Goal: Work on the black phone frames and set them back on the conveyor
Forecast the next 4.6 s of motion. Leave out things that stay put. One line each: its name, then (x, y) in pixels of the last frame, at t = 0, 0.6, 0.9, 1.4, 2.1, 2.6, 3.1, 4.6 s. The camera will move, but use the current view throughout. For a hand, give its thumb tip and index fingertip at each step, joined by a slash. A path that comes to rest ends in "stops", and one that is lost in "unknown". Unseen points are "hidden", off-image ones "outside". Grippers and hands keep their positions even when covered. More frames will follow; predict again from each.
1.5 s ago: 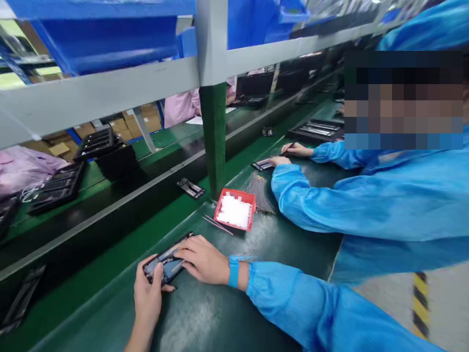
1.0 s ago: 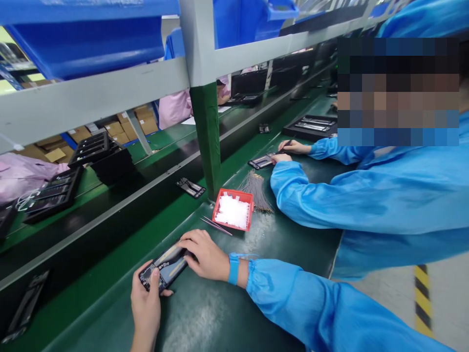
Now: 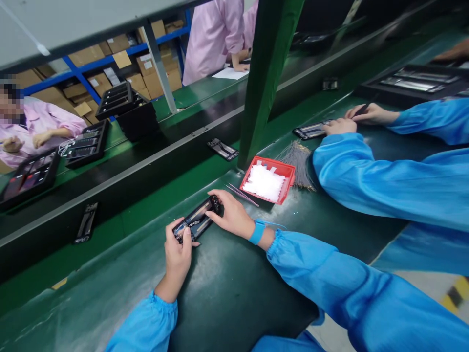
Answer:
black phone frame: (196, 220) (201, 223) (199, 222) (195, 226) (195, 239) (201, 248) (199, 246) (197, 228)
left hand: (187, 228)/(180, 221) (197, 233)/(187, 226) (196, 233)/(187, 226) (190, 223)/(181, 219) (194, 225)/(188, 218) (205, 233)/(198, 226) (204, 234)/(200, 224) (195, 230)/(186, 213)
right hand: (210, 212)/(208, 195) (200, 225)/(206, 198) (200, 228)/(205, 200) (198, 230)/(201, 209) (202, 238)/(203, 227) (203, 231)/(202, 222) (204, 234)/(199, 222) (203, 220)/(197, 222)

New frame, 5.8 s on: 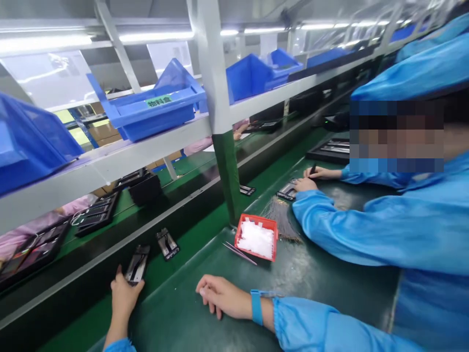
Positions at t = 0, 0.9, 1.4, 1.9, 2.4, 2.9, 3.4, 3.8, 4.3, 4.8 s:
black phone frame: (137, 265) (191, 286) (191, 284) (190, 285) (190, 285) (183, 286) (180, 298) (180, 298) (191, 293) (188, 293)
left hand: (139, 273)/(120, 264) (195, 302)/(189, 294) (194, 297)/(187, 285) (192, 294)/(186, 285) (194, 297)/(186, 284) (194, 294)/(185, 282) (186, 295)/(178, 283) (196, 300)/(191, 281) (206, 305)/(197, 294) (208, 306)/(202, 292)
right hand: (196, 292)/(200, 292) (201, 310)/(209, 301) (200, 320)/(202, 307) (202, 312)/(204, 309) (200, 309)/(203, 306) (255, 231)/(247, 223) (220, 303)/(208, 301) (212, 296)/(205, 299) (210, 306)/(205, 303) (211, 304)/(206, 302)

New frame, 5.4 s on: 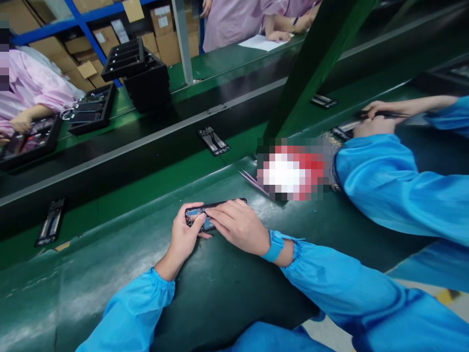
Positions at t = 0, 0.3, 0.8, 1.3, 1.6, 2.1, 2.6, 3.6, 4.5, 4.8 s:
black phone frame: (213, 215) (207, 212) (201, 205) (208, 207) (211, 210) (201, 212) (199, 221) (207, 233) (206, 218) (209, 199)
left hand: (206, 214)/(200, 204) (198, 209)/(193, 202) (191, 206)/(184, 198) (203, 217)/(195, 206) (206, 219)/(197, 209) (199, 210)/(189, 204) (199, 211)/(191, 196) (207, 218)/(202, 207) (196, 206)/(186, 199) (197, 206)/(198, 202)
right hand: (214, 216)/(206, 212) (215, 215)/(205, 212) (225, 198)/(220, 185) (212, 206)/(222, 182) (208, 212)/(219, 186) (212, 208)/(213, 195) (209, 217)/(215, 220) (211, 219)/(207, 210) (208, 226)/(204, 204) (213, 207)/(212, 195)

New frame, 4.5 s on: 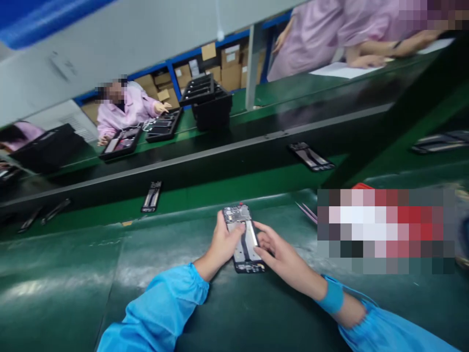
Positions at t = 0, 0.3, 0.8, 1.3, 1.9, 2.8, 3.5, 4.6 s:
black phone frame: (243, 239) (251, 220) (210, 181) stops
black phone frame: (152, 197) (152, 197) (152, 197) (175, 189) (255, 220) (250, 219) (241, 214) (268, 233)
left hand: (242, 222)/(233, 212) (242, 223)/(242, 219) (188, 197)/(183, 184) (180, 201)/(161, 183) (245, 235)/(241, 230) (246, 231)/(243, 226) (241, 224)/(235, 213) (255, 234)/(244, 221)
right hand: (251, 246)/(249, 223) (262, 228)/(259, 217) (254, 241)/(251, 240) (252, 242)/(250, 243) (264, 227)/(269, 224) (252, 243)/(252, 242) (392, 198)/(404, 187) (261, 235)/(254, 230)

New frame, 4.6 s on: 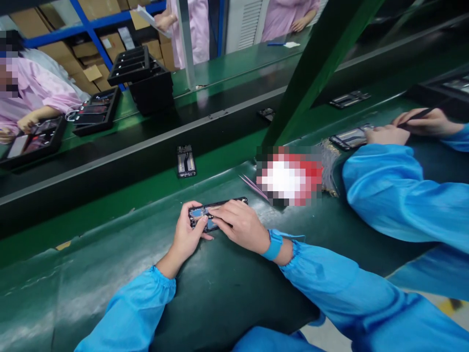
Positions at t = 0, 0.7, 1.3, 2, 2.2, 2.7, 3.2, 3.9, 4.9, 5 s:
black phone frame: (215, 215) (216, 218) (216, 217) (216, 215) (215, 216) (206, 211) (208, 204) (215, 210) (215, 227) (214, 228)
left hand: (209, 217)/(199, 206) (210, 218)/(205, 207) (209, 218)/(204, 207) (210, 217)/(204, 208) (210, 217)/(204, 208) (198, 207)/(191, 201) (195, 209)/(188, 200) (206, 220)/(198, 211) (211, 223)/(207, 210) (209, 221)/(204, 206)
right hand: (214, 217)/(208, 214) (216, 219)/(210, 216) (217, 218)/(210, 216) (217, 218)/(210, 216) (217, 218)/(211, 216) (223, 209)/(214, 200) (228, 198)/(224, 184) (209, 212)/(222, 187) unknown

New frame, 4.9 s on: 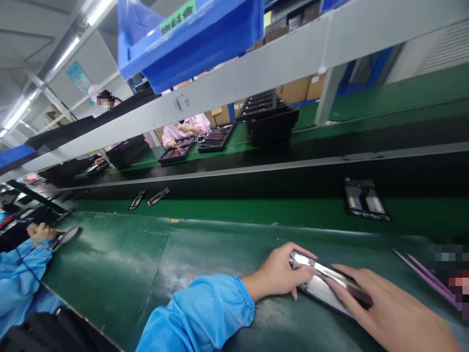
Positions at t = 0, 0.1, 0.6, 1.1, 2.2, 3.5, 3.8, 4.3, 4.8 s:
black phone frame: (328, 284) (328, 285) (327, 278) (336, 291) (334, 280) (338, 275) (336, 274) (334, 275) (333, 270)
left hand: (320, 276)/(314, 258) (319, 271)/(312, 251) (308, 251)/(304, 234) (314, 253)/(316, 252) (321, 259)/(316, 251) (334, 275)/(318, 253) (332, 272)/(317, 254) (329, 270)/(314, 252) (323, 260)/(308, 246)

